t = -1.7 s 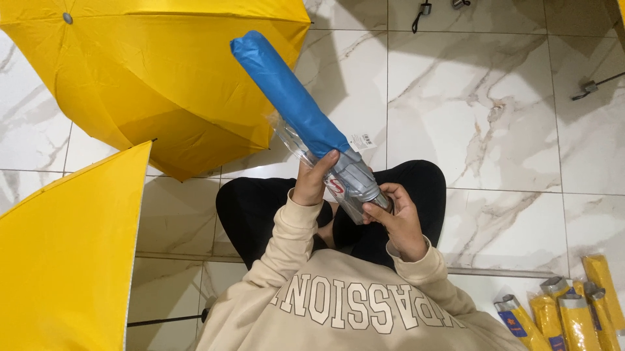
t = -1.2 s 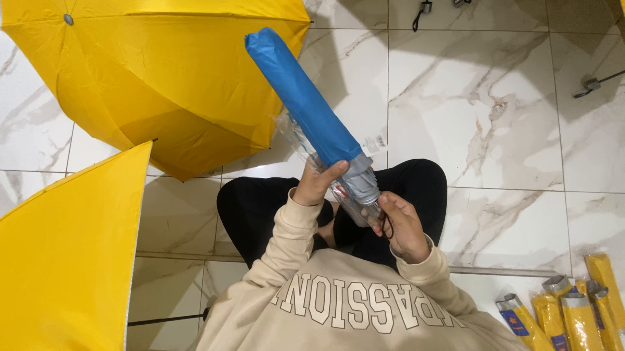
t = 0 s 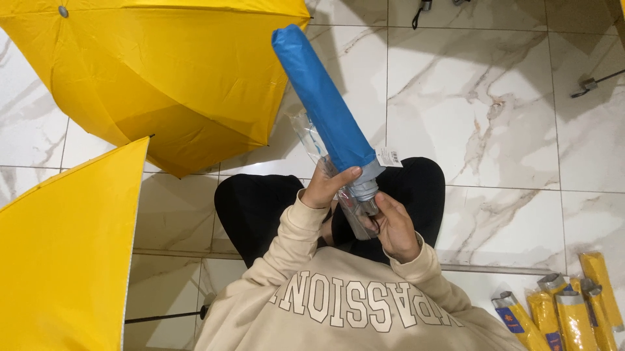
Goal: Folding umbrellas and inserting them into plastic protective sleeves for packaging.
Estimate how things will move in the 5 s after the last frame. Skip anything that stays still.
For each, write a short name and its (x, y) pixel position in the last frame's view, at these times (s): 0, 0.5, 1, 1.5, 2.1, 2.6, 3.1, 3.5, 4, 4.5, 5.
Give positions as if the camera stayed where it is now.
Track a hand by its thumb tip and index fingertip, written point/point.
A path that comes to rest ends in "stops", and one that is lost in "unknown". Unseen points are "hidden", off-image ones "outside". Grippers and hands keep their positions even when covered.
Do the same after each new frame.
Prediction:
folded umbrella in blue fabric cover: (330, 115) (312, 114) (318, 114) (316, 117) (321, 114) (319, 120) (335, 119) (319, 127) (315, 124) (315, 136) (346, 142)
clear printed plastic sleeve: (324, 161) (315, 160) (319, 164) (319, 167) (322, 170) (327, 176) (316, 162) (310, 163) (308, 161) (307, 163) (324, 170)
left hand: (362, 170)/(361, 150) (358, 162)/(356, 142) (363, 173)/(362, 151) (362, 170)/(359, 150) (365, 173)/(358, 149) (362, 181)/(359, 155) (343, 176)/(344, 143) (358, 165)/(348, 140) (354, 164)/(339, 142) (349, 159)/(339, 149) (348, 176)/(356, 159)
right hand: (377, 195)/(363, 199) (362, 200)/(380, 182) (380, 190)/(366, 195) (363, 200)/(378, 182) (371, 192)/(372, 174) (378, 187)/(369, 181) (375, 197)/(378, 181) (372, 192)/(376, 180) (370, 187)/(368, 178) (356, 205)/(359, 187) (358, 169)/(373, 145)

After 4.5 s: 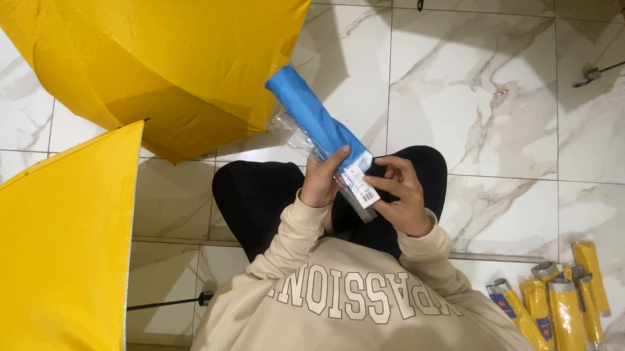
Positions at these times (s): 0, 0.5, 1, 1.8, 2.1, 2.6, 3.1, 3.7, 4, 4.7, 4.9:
folded umbrella in blue fabric cover: (320, 123) (352, 130) (356, 136) (389, 146) (380, 169) (361, 180) (363, 179) (354, 180) (357, 179) (340, 162) (326, 152)
clear printed plastic sleeve: (311, 151) (329, 159) (334, 154) (299, 137) (272, 87) (251, 79) (247, 90) (266, 76) (310, 82) (310, 110) (289, 106)
left hand: (355, 147)/(344, 137) (353, 166)/(362, 148) (376, 191)/(368, 155) (335, 155)/(302, 110) (280, 99)/(269, 71) (268, 86)/(237, 60) (283, 99)/(269, 83) (298, 110)/(288, 85) (331, 134)/(329, 96) (345, 152)/(319, 118) (335, 143)/(299, 113)
right hand: (362, 195)/(365, 177) (364, 158)/(381, 133) (354, 162)/(365, 141) (393, 162)/(398, 143) (375, 199)/(382, 187) (361, 207)/(364, 196) (366, 204)/(364, 195) (364, 205)/(372, 173) (364, 203)/(376, 164) (360, 182)/(353, 169) (363, 179)/(351, 186)

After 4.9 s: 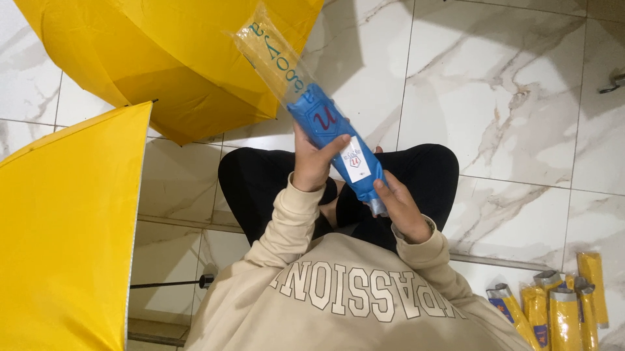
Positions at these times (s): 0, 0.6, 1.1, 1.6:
folded umbrella in blue fabric cover: (340, 147) (343, 146) (331, 141) (329, 134)
clear printed plastic sleeve: (305, 96) (311, 98) (308, 112) (314, 115)
left hand: (350, 138)/(315, 104) (363, 162)/(324, 103) (353, 149)/(318, 119) (355, 160)/(330, 116)
right hand: (377, 179)/(363, 184) (368, 181)/(367, 195) (377, 191)/(371, 171) (373, 180)/(376, 174)

